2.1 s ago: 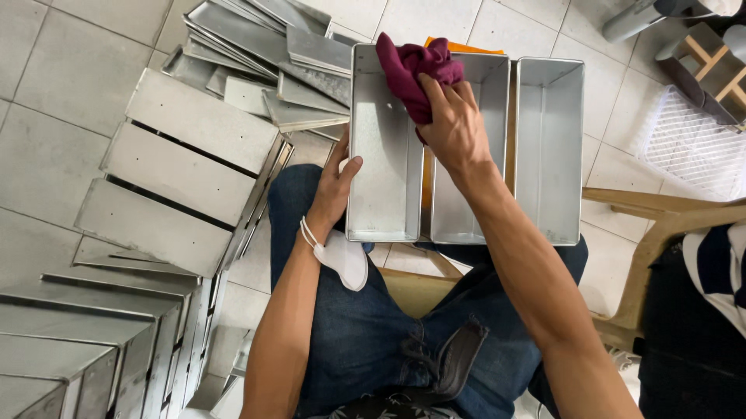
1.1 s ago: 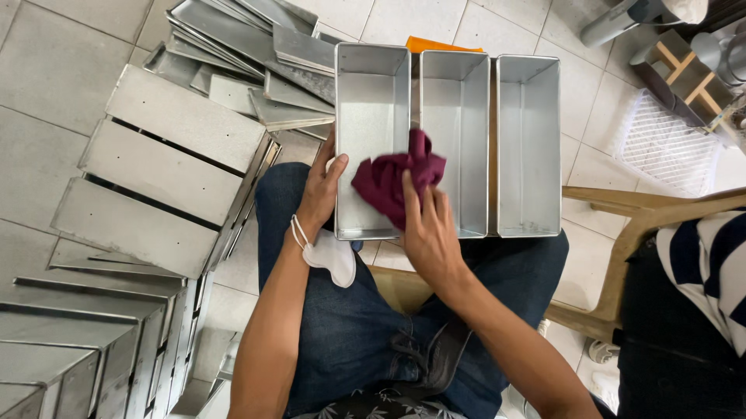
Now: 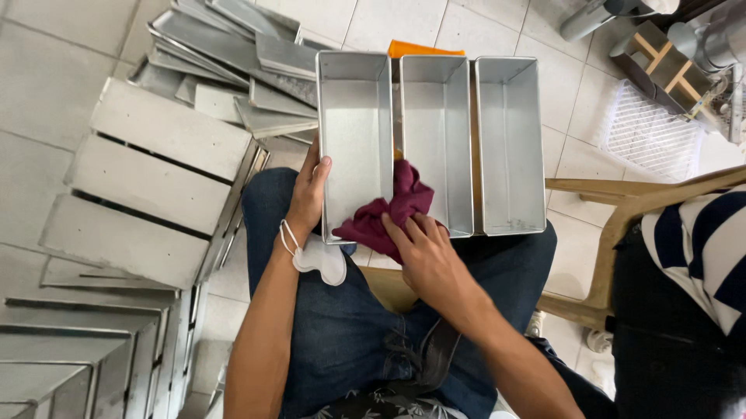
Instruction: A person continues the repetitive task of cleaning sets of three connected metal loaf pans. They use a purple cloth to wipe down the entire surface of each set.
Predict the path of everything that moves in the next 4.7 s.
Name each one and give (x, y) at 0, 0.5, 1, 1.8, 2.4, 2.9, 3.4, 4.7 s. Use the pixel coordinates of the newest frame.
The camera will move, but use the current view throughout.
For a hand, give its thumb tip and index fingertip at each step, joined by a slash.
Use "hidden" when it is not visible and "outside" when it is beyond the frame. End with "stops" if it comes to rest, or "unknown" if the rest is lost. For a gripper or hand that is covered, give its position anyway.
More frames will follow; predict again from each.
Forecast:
purple cloth: (390, 213) (560, 102) (555, 142) (571, 152) (596, 157) (571, 163) (555, 153) (520, 188)
right hand: (411, 264)/(385, 223) (556, 121)/(603, 97) (577, 142)/(608, 115) (598, 155)/(636, 122) (621, 163)/(662, 132) (590, 164)/(630, 133) (578, 164)/(611, 131) (560, 193)/(582, 171)

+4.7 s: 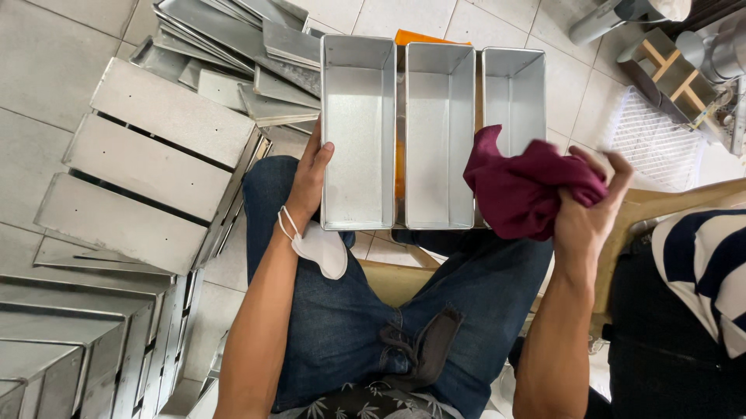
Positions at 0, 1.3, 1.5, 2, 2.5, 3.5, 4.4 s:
set of three connected metal loaf pans: (436, 134) (437, 140) (437, 140) (437, 139) (438, 132) (439, 136) (590, 125)
purple cloth: (527, 186) (490, 94) (484, 153) (484, 191) (484, 65) (543, 146) (637, 184)
left hand: (331, 152)/(324, 124) (332, 150)/(327, 125) (336, 150)/(330, 124) (339, 149)/(331, 122) (335, 152)/(332, 127) (343, 176)/(328, 129) (446, 220)/(431, 49)
right hand: (567, 193)/(591, 172) (474, 107)/(483, 77) (470, 174)/(478, 144) (474, 199)/(492, 167) (483, 76)/(481, 30) (536, 163)/(554, 157) (584, 197)/(595, 182)

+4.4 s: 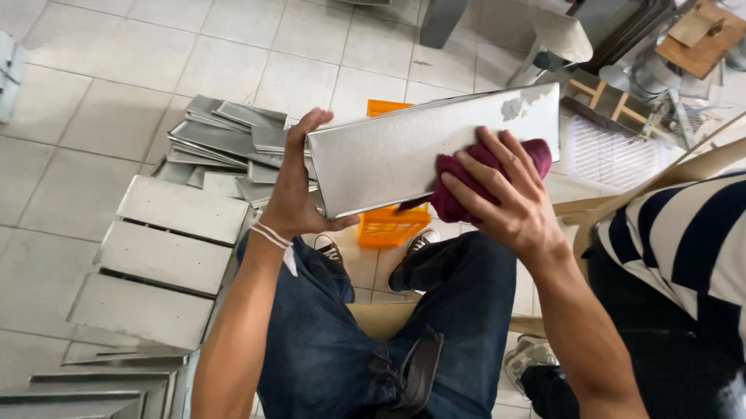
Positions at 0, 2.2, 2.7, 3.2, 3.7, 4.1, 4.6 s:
set of three connected metal loaf pans: (431, 149) (487, 156) (490, 155) (466, 141) (453, 133) (505, 90) (468, 109)
purple cloth: (480, 180) (415, 150) (439, 145) (643, 117) (575, 180) (673, 78) (532, 78)
left hand: (360, 232)/(318, 125) (392, 203)/(390, 147) (392, 209)/(376, 148) (359, 205)/(340, 126) (332, 197)/(314, 128) (393, 233)/(392, 208) (368, 251)/(374, 242)
right hand: (456, 198)/(449, 185) (379, 194)/(402, 127) (415, 180)/(427, 135) (671, 114)/(653, 129) (556, 163)/(585, 166) (638, 86)/(672, 110) (516, 111)/(520, 99)

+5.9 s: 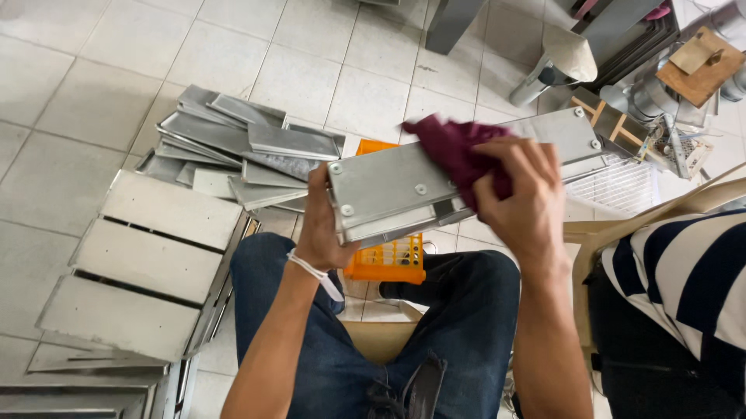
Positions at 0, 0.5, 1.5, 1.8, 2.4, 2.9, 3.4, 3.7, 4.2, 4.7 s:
set of three connected metal loaf pans: (464, 172) (469, 171) (474, 179) (476, 173) (462, 159) (477, 168) (473, 174) (477, 163) (465, 174) (457, 168)
purple cloth: (469, 157) (427, 184) (407, 177) (472, 153) (449, 158) (387, 178) (475, 147) (411, 176) (649, 132) (509, 133)
left hand: (363, 242)/(337, 165) (371, 244)/(341, 177) (367, 247)/(337, 178) (384, 228)/(356, 166) (364, 238)/(334, 171) (350, 207)/(356, 186) (378, 229)/(352, 163) (381, 233)/(376, 188) (358, 241)/(338, 166) (356, 214)/(336, 143)
right hand: (488, 182)/(477, 158) (430, 179)/(438, 160) (415, 212)/(410, 178) (471, 181)/(473, 166) (455, 185)/(458, 166) (370, 200)/(373, 196) (471, 164)/(479, 152) (394, 192)/(406, 183) (662, 99)/(671, 105) (508, 160)/(517, 149)

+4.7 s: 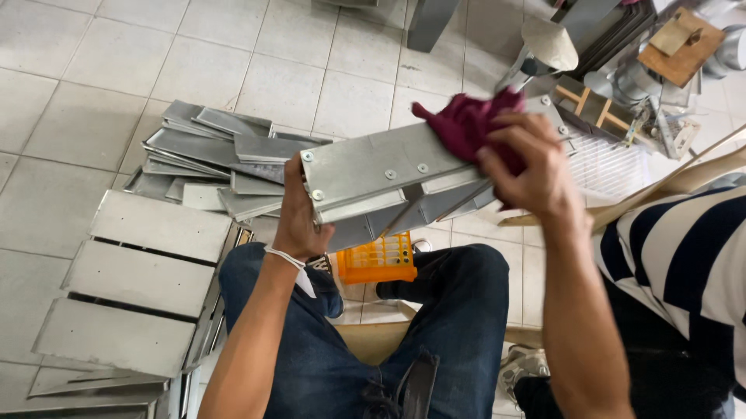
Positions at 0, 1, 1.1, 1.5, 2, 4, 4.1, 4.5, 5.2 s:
set of three connected metal loaf pans: (431, 169) (427, 165) (427, 161) (441, 160) (442, 162) (442, 157) (440, 157) (433, 174) (429, 170)
purple cloth: (480, 130) (499, 145) (504, 141) (459, 171) (507, 183) (350, 187) (365, 169) (528, 122) (530, 149)
left hand: (335, 222)/(310, 153) (334, 229)/(306, 167) (339, 228)/(308, 167) (346, 232)/(318, 163) (347, 235)/(322, 164) (313, 216)/(342, 200) (346, 243)/(338, 206) (348, 247)/(318, 177) (343, 247)/(307, 178)
right hand: (481, 158)/(490, 146) (488, 185)/(481, 169) (510, 176)/(492, 164) (454, 203)/(432, 196) (530, 203)/(517, 182) (332, 228)/(314, 210) (368, 202)/(348, 177) (551, 119)/(539, 102) (539, 183)/(525, 180)

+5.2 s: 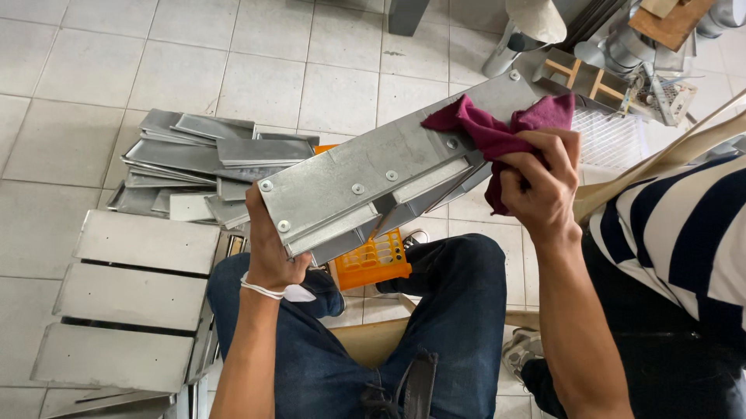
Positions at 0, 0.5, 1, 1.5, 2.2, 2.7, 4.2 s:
purple cloth: (507, 137) (511, 137) (544, 131) (511, 124) (499, 90) (377, 150) (532, 152)
left hand: (317, 257)/(274, 187) (330, 249)/(287, 183) (312, 258)/(275, 187) (307, 256)/(277, 186) (315, 254)/(297, 193) (314, 259)/(292, 196) (303, 247)/(266, 175)
right hand: (520, 172)/(505, 170) (525, 166)/(510, 170) (574, 140)/(564, 140) (549, 118)/(539, 121) (496, 91)/(503, 67) (365, 191)/(355, 156) (524, 157)/(534, 136)

